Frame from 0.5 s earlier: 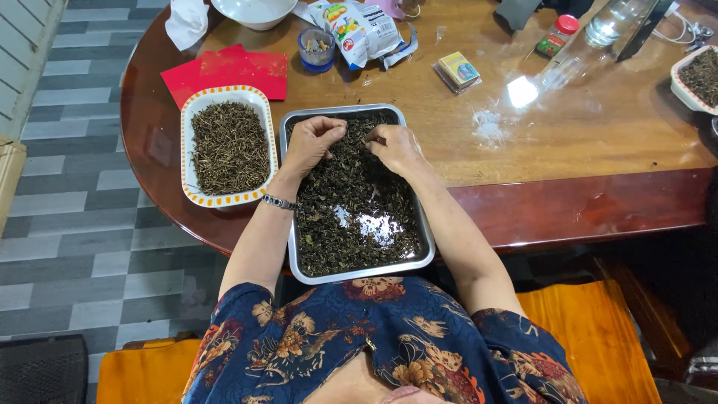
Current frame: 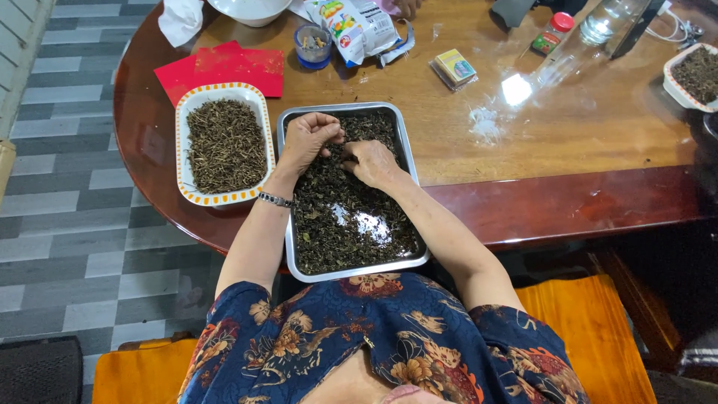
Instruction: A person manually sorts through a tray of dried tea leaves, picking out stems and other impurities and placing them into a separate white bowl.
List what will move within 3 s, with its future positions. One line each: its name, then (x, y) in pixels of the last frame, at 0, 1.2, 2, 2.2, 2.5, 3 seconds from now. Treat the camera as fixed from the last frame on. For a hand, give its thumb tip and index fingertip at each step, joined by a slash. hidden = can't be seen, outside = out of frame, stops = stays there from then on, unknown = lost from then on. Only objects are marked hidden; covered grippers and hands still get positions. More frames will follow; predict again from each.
left hand: (340, 126)/(337, 122) (323, 125)/(329, 116) (352, 153)/(352, 134) (350, 144)/(350, 136) (335, 141)/(336, 130) (338, 143)/(340, 136)
right hand: (341, 165)/(343, 160) (352, 150)/(355, 143) (358, 140)/(363, 150) (356, 142)/(360, 149) (355, 151)/(355, 147) (353, 145)/(352, 141)

